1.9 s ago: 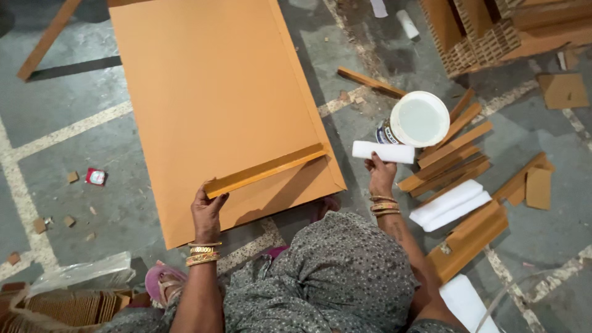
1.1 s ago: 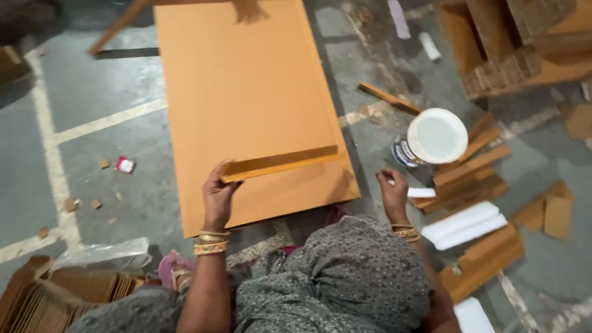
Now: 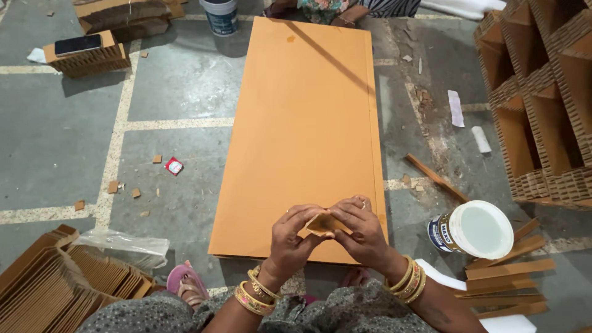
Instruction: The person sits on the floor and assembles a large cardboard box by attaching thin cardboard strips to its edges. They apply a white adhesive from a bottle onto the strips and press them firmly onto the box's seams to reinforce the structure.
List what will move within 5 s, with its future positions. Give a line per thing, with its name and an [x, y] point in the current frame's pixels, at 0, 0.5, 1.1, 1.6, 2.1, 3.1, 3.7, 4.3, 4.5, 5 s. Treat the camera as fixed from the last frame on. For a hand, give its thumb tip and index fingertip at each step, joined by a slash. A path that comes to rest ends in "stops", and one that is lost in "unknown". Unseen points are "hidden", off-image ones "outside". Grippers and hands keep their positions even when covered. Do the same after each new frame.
short folded cardboard strip: [324, 224] [327, 221] [336, 217] [344, 205] [359, 195] [363, 197] [361, 203] [356, 200] stops
long folded cardboard strip: [225, 150] [225, 150] [225, 150] [225, 150] [225, 150] [232, 133] [239, 145] [235, 137] [232, 130] [255, 147]
left hand: [332, 234]/[325, 211] [335, 233]/[324, 213] [339, 230]/[338, 213] [344, 225]/[341, 201] [342, 218]/[340, 197] [260, 238]/[216, 223] [258, 238]/[224, 231] [239, 226]/[236, 226] [234, 212]/[233, 212] [222, 194]/[225, 203]
right hand: [331, 232]/[330, 211] [325, 231]/[332, 217] [338, 225]/[342, 211] [354, 200]/[360, 195] [349, 210]/[346, 194] [373, 175]/[373, 174] [366, 175]/[369, 179] [272, 217]/[266, 197] [255, 232]/[250, 209] [253, 233]/[251, 211]

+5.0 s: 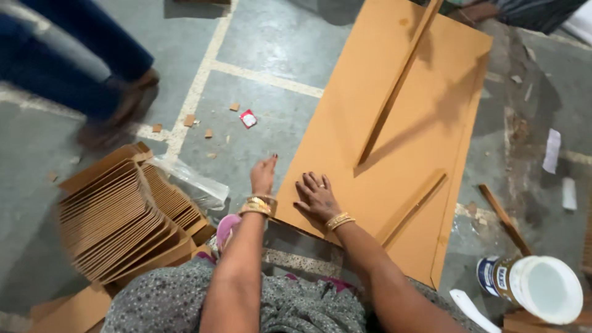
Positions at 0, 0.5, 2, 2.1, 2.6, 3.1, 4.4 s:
long folded cardboard strip: [400, 79] [400, 79] [400, 79] [400, 79] [320, 102] [320, 103] [324, 115]
left hand: [276, 157]/[275, 165] [278, 119]/[265, 115] [294, 195]/[281, 185] [303, 196]/[281, 179] [296, 191]/[291, 187] [287, 193]/[280, 189] [281, 197]/[288, 193]
right hand: [295, 204]/[299, 183] [296, 202]/[299, 181] [316, 194]/[318, 182] [317, 194]/[318, 182] [312, 194]/[314, 181] [311, 195]/[316, 181] [292, 194]/[289, 186]

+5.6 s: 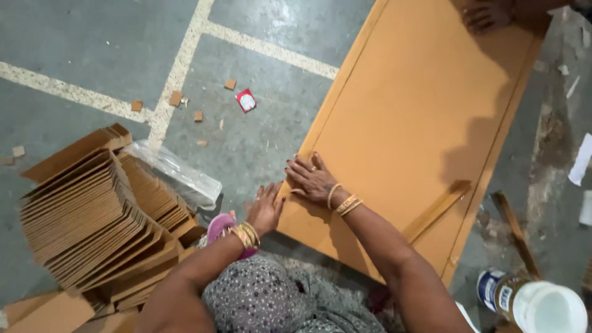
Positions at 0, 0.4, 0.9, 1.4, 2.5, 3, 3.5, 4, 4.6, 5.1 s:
long folded cardboard strip: [339, 83] [347, 82] [350, 81] [353, 63] [341, 91] [329, 104] [334, 98] [335, 101] [332, 97] [332, 94]
left hand: [283, 200]/[279, 183] [291, 199]/[287, 182] [305, 185]/[297, 169] [301, 183]/[295, 166] [303, 180]/[295, 163] [301, 180]/[293, 162] [288, 201]/[283, 179] [286, 204]/[283, 184] [286, 203]/[282, 183] [291, 184]/[293, 168]
right hand: [294, 192]/[289, 169] [302, 163]/[307, 159] [317, 133]/[320, 134] [339, 74]/[330, 65] [298, 157]/[292, 141] [304, 174]/[300, 156] [305, 166]/[301, 151] [306, 177]/[305, 158] [301, 183]/[296, 165] [304, 173]/[298, 158]

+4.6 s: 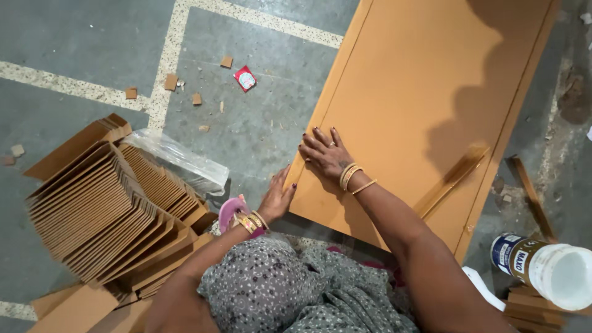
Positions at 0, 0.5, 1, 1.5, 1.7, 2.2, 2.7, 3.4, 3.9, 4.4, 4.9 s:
long folded cardboard strip: [337, 69] [336, 65] [328, 91] [329, 85] [331, 86] [334, 72] [335, 66] [329, 74] [331, 78] [331, 85] [328, 85]
left hand: [294, 186]/[288, 166] [297, 167]/[299, 150] [247, 170]/[259, 164] [270, 172]/[286, 168] [279, 176]/[287, 170] [271, 174]/[285, 172] [271, 175]/[284, 173] [274, 176]/[283, 176] [260, 167]/[286, 168] [268, 164]/[287, 164] [265, 162]/[284, 164]
right hand: [308, 164]/[302, 146] [310, 153]/[303, 138] [311, 147]/[304, 136] [310, 153]/[302, 141] [309, 151]/[302, 138] [309, 154]/[301, 140] [306, 155]/[299, 141] [306, 156]/[299, 140] [312, 146]/[306, 132] stops

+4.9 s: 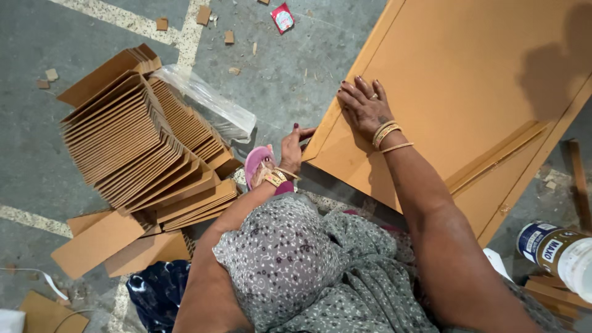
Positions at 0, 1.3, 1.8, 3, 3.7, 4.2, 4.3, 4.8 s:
long folded cardboard strip: [372, 44] [365, 50] [370, 47] [383, 22] [380, 40] [400, 21] [405, 15] [397, 19]
left hand: [295, 125]/[314, 129] [291, 123]/[307, 129] [310, 128]/[320, 129] [325, 141]/[321, 125] [332, 140]/[324, 121] [341, 141]/[333, 121] [343, 138]/[334, 117] [341, 136]/[333, 116]
right hand: [345, 110]/[340, 94] [342, 110]/[338, 93] [344, 114]/[339, 98] [336, 124]/[333, 104] [337, 122]/[333, 104] [371, 61]/[373, 57] [380, 51]/[378, 49] [401, 3]/outside

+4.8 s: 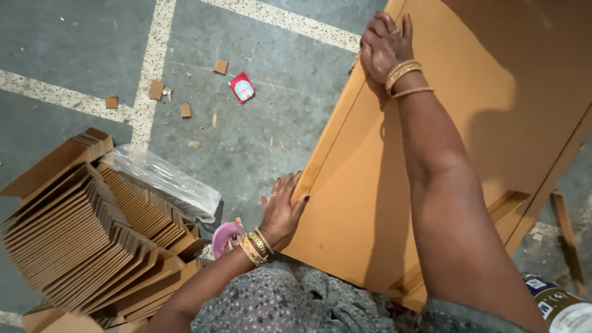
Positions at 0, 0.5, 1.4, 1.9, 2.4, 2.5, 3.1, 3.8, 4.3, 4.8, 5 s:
long folded cardboard strip: [362, 70] [370, 65] [357, 83] [354, 76] [367, 61] [367, 61] [340, 96] [341, 105] [351, 78] [338, 104] [340, 109]
left hand: [307, 199]/[298, 174] [310, 200]/[300, 175] [309, 203]/[298, 177] [307, 195]/[297, 170] [306, 188]/[297, 162] [305, 188]/[297, 162] [303, 192]/[293, 167] [321, 144]/[322, 121] [349, 76]/[351, 53] [357, 44]/[358, 29] [358, 54]/[357, 35]
right hand: [365, 49]/[367, 42] [351, 81]/[355, 73] [321, 136]/[326, 130] [353, 66]/[354, 63] [396, 14]/[398, 9] [389, 18]/[390, 10] [311, 143]/[309, 129] [326, 159]/[329, 133] [353, 88]/[356, 60] [361, 56]/[365, 32] [360, 65]/[367, 40]

